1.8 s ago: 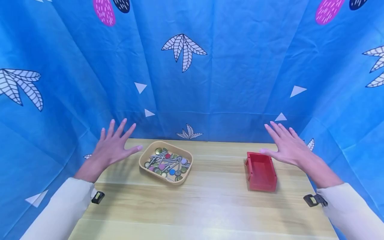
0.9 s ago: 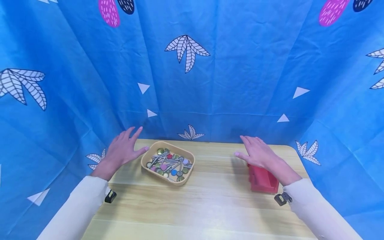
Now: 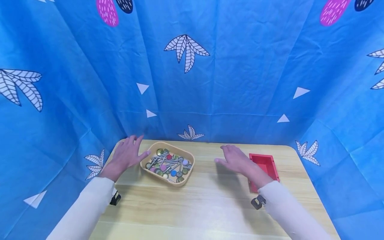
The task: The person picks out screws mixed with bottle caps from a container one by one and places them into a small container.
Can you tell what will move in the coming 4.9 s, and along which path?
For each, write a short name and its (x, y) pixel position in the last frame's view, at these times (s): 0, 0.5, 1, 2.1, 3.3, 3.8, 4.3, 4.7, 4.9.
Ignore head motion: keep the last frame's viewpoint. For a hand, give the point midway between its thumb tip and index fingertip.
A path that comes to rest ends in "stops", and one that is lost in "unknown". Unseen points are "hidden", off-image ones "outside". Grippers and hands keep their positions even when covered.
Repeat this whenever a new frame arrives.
beige tray of screws and bottle caps: (167, 163) (167, 163) (167, 163) (168, 163) (175, 166) (179, 167) (185, 169) (190, 170) (192, 171)
left hand: (143, 143) (144, 147) (144, 149) (142, 158) (147, 164) (152, 167) (155, 171) (159, 174) (161, 175)
right hand: (217, 154) (207, 159) (197, 168) (187, 174) (197, 173) (203, 172) (210, 173) (214, 173) (216, 173)

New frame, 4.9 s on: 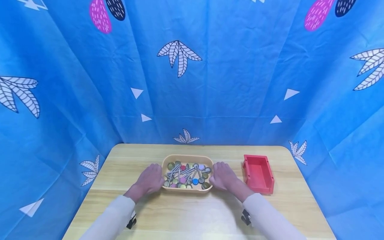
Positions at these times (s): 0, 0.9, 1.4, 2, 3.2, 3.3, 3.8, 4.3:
beige tray of screws and bottle caps: (187, 173) (196, 174) (200, 175) stops
left hand: (156, 179) (165, 180) (170, 182) stops
right hand: (212, 175) (221, 175) (225, 176) (225, 176) (214, 171) (213, 170) (211, 172) (209, 175)

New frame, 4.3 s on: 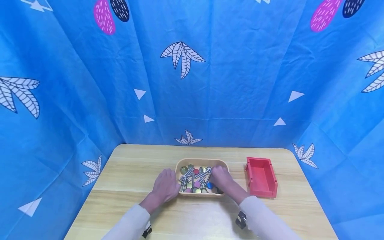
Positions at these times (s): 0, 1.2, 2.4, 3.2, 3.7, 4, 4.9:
long silver screw: (212, 176) (211, 174) (226, 166) (244, 163) (250, 163) (252, 165) (256, 169)
right hand: (211, 178) (212, 178) (227, 168) (245, 168) (248, 168) (251, 167) (256, 173)

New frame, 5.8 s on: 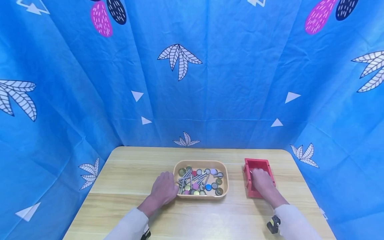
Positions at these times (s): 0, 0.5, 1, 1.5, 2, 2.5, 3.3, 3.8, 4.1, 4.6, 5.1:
right hand: (249, 179) (249, 179) (253, 169) (238, 162) (221, 166) (213, 174) (216, 179) (215, 177) (214, 177) (213, 173) (218, 171)

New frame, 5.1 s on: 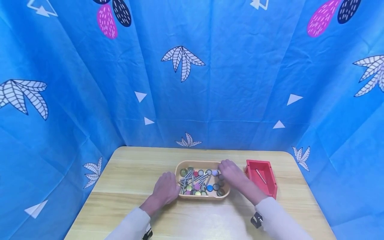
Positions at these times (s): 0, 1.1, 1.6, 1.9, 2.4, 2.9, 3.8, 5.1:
short silver screw: (222, 171) (244, 168) (250, 169) (252, 169) hidden hidden hidden hidden
right hand: (219, 172) (241, 174) (247, 172) (249, 169) (253, 175) (252, 182) (252, 181) (239, 163)

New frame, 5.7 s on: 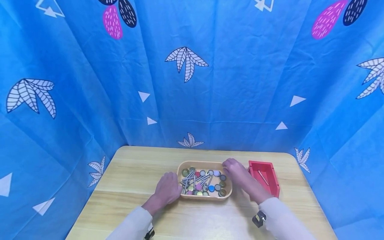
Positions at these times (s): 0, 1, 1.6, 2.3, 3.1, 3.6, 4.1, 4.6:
silver screw: (209, 183) (209, 183) (206, 182) (208, 182) (213, 175) (221, 170) (233, 167) (245, 169)
right hand: (221, 169) (209, 183) (210, 186) (210, 185) (214, 176) (220, 170) (232, 170) (245, 173)

